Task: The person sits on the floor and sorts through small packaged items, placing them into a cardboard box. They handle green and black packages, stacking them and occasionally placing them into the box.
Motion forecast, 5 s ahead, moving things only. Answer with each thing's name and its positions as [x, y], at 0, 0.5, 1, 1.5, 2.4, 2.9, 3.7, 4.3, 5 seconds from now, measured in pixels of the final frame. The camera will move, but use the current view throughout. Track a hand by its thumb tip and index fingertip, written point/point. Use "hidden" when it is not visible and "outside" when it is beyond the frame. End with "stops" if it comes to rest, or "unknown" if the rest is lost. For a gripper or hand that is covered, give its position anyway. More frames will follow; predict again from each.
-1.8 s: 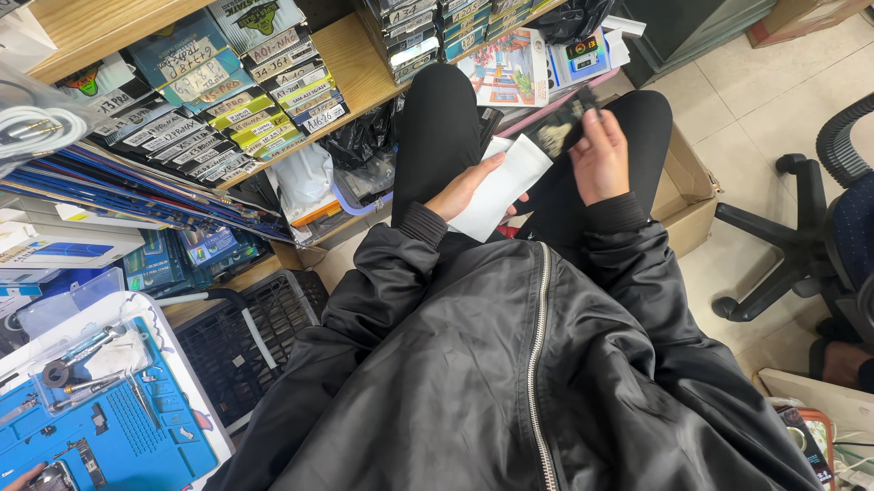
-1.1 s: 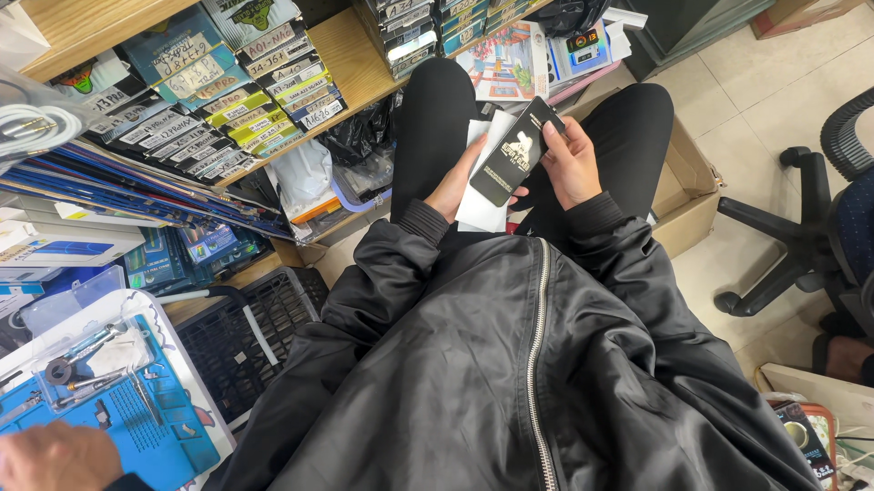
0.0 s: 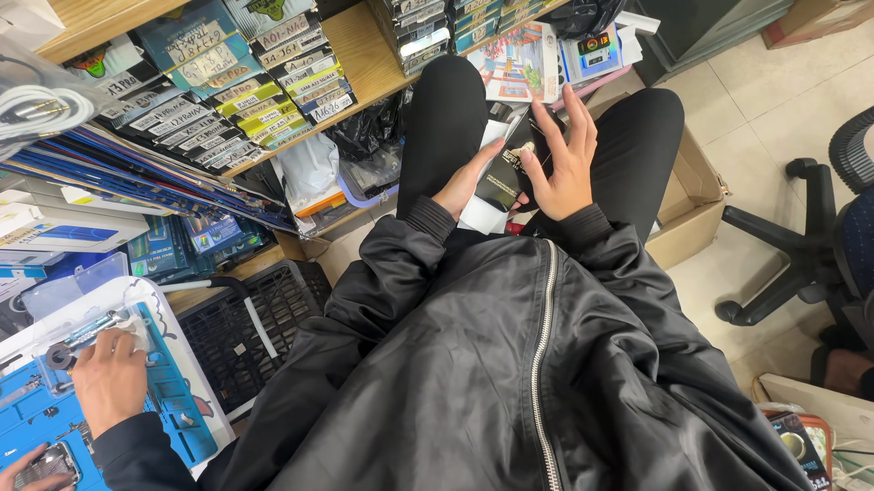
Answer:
black screen protector: [516, 160] [495, 133] [495, 132] [501, 138] [507, 143] [478, 124] [495, 131] [514, 158] [508, 145]
white paper sleeve: [483, 213] [478, 198] [478, 199] [479, 202] [479, 206] [472, 191] [477, 198] [480, 212] [479, 207]
white paper sleeve: [493, 134] [461, 123] [461, 119] [469, 124] [476, 124] [442, 119] [460, 118] [492, 134] [479, 124]
left hand: [503, 137]/[528, 176] [478, 113]/[502, 122] [476, 116]/[503, 124] [482, 127]/[517, 144] [494, 127]/[520, 148] [461, 116]/[484, 117] [472, 116]/[498, 125] [503, 140]/[526, 170] [494, 130]/[520, 150]
right hand: [524, 149]/[534, 105] [487, 189]/[478, 155] [500, 181]/[483, 149] [524, 155]/[517, 122] [537, 147]/[542, 103] [492, 191]/[477, 166] [514, 162]/[503, 134] [532, 146]/[538, 107] [546, 142]/[543, 102]

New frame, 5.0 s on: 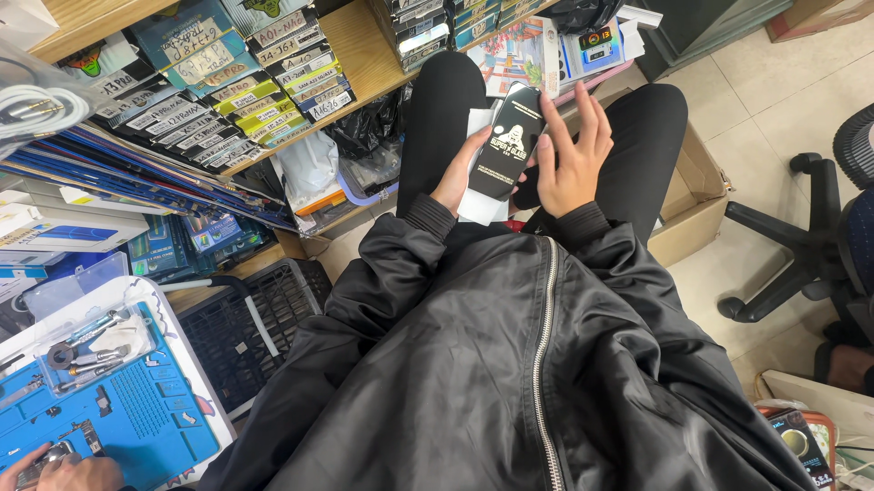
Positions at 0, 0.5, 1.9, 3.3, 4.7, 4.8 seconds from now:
black screen protector: [508, 142] [514, 145] [609, 79] [591, 93] [551, 112] [546, 109]
white paper sleeve: [479, 205] [482, 207] [513, 166] stops
white paper sleeve: [478, 121] [481, 125] [482, 141] stops
left hand: [494, 127]/[520, 147] [499, 131]/[523, 150] [518, 162]/[511, 141] [512, 152]/[510, 144] [524, 152]/[510, 143] [523, 151]/[510, 141]
right hand: [546, 139]/[543, 98] [535, 136]/[539, 116] [637, 97]/[643, 105] [620, 100]/[624, 105] [573, 115]/[588, 79] [566, 118]/[576, 81]

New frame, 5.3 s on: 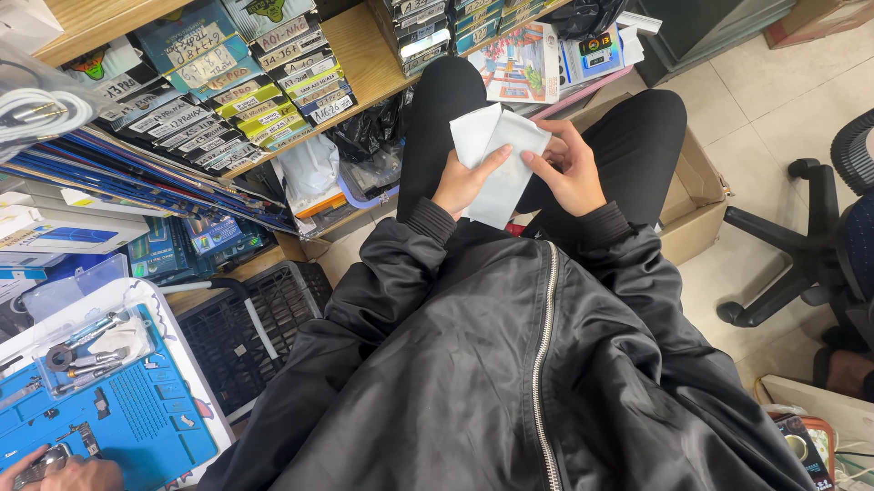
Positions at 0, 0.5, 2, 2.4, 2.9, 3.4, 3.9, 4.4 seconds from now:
white paper sleeve: [507, 169] [552, 140] [536, 124] [536, 123] [538, 123] [537, 126] [544, 125] [569, 137]
white paper sleeve: [472, 138] [482, 160] [507, 182] [505, 183] [507, 184] [503, 190] [510, 191] [515, 191]
left hand: [527, 146]/[509, 141] [506, 116]/[496, 134] [527, 164]/[519, 183] [527, 164]/[519, 176] [526, 165]/[516, 178] [528, 168]/[514, 181] [531, 180]/[520, 190] [539, 185]/[529, 195]
right hand: [526, 154]/[534, 123] [578, 123]/[599, 97] [540, 143]/[540, 125] [524, 151]/[529, 144] [536, 144]/[540, 152] [525, 152]/[530, 148] [544, 139]/[544, 140] [554, 130]/[553, 132]

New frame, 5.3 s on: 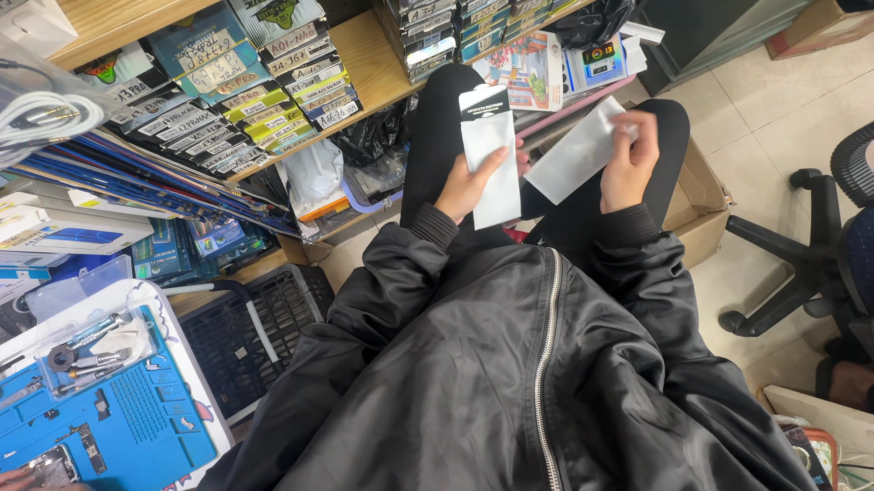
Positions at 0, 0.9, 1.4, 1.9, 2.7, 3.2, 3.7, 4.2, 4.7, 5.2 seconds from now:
black screen protector: [485, 105] [529, 133] [582, 109] [564, 128] [510, 143] [507, 141] [518, 153] [515, 159] [490, 135] [507, 146]
white paper sleeve: [578, 150] [566, 201] [624, 162] [617, 174] [563, 187] [550, 183] [533, 209] [518, 224] [503, 209] [521, 213]
white paper sleeve: [492, 164] [501, 191] [506, 191] [493, 173] [494, 205] [492, 206] [490, 220] [488, 221] [480, 205] [488, 211]
left hand: [530, 140]/[524, 155] [501, 140]/[539, 187] [501, 144]/[526, 135] [480, 130]/[520, 156] [491, 130]/[525, 150] [483, 127]/[525, 147] [498, 136]/[532, 160] [495, 146]/[510, 139] [461, 136]/[469, 126] [481, 137]/[508, 135]
right hand: [621, 128]/[612, 120] [556, 152]/[549, 129] [629, 121]/[649, 86] [619, 130]/[627, 83] [563, 141]/[566, 113] [570, 140]/[578, 126] [566, 139]/[556, 125] [516, 166]/[518, 124] [497, 190]/[477, 165] [524, 165]/[516, 131]

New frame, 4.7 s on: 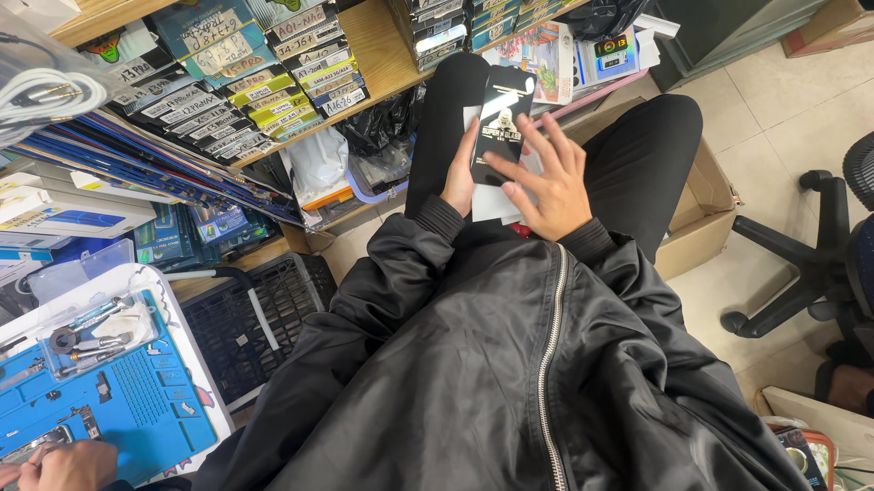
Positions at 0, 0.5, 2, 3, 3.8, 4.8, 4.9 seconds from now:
black screen protector: [501, 125] [518, 137] [496, 123] [519, 138] [573, 127] [612, 96] [605, 98]
white paper sleeve: [511, 202] [530, 207] [519, 197] [532, 199] [531, 207] stops
white paper sleeve: [488, 198] [496, 204] [492, 196] [498, 203] [507, 177] [515, 185] [515, 185]
left hand: [472, 126]/[479, 116] [492, 128]/[519, 126] [471, 117]/[516, 128] [494, 130]/[529, 134] [519, 132]/[494, 142] [537, 156]/[539, 176] [536, 157]/[539, 174]
right hand: [507, 182]/[488, 156] [535, 158]/[529, 123] [526, 183]/[503, 178] [549, 148]/[550, 112] [614, 121]/[619, 122] [653, 111]/[666, 116] [646, 112]/[659, 114]

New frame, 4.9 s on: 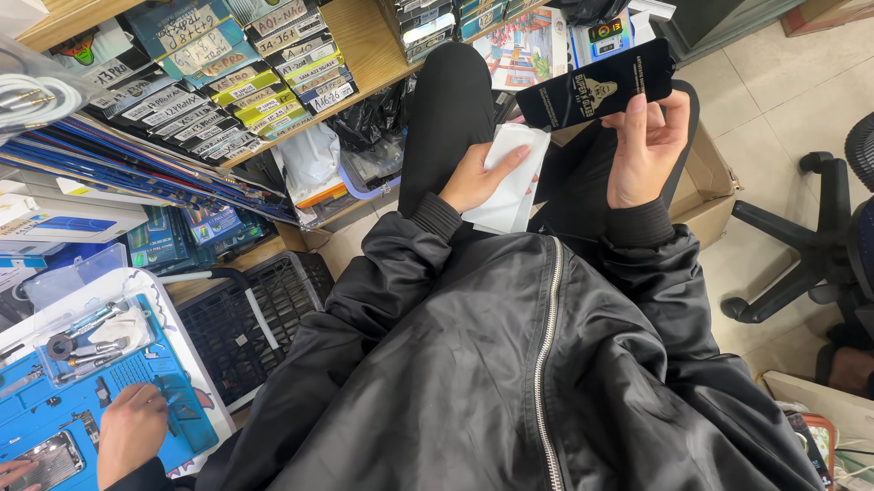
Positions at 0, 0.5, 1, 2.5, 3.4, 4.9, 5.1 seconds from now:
black screen protector: [595, 87] [606, 87] [604, 85] [535, 123] hidden hidden hidden
white paper sleeve: [522, 202] [516, 213] [515, 214] [517, 212] [503, 154] [603, 129] [561, 132]
white paper sleeve: [507, 179] [510, 177] [508, 177] [507, 177] [513, 149] [608, 123] [566, 129]
left hand: [526, 150]/[531, 167] [526, 152]/[516, 171] [530, 157]/[520, 171] [532, 148]/[515, 170] [509, 130]/[483, 78] [620, 110]/[620, 73] [557, 106]/[568, 115]
right hand: [638, 100]/[651, 102] [652, 97]/[663, 102] [649, 97]/[658, 105] [547, 136]/[550, 111] [508, 158]/[502, 149] [630, 137]/[624, 129] [713, 141]/[704, 140]

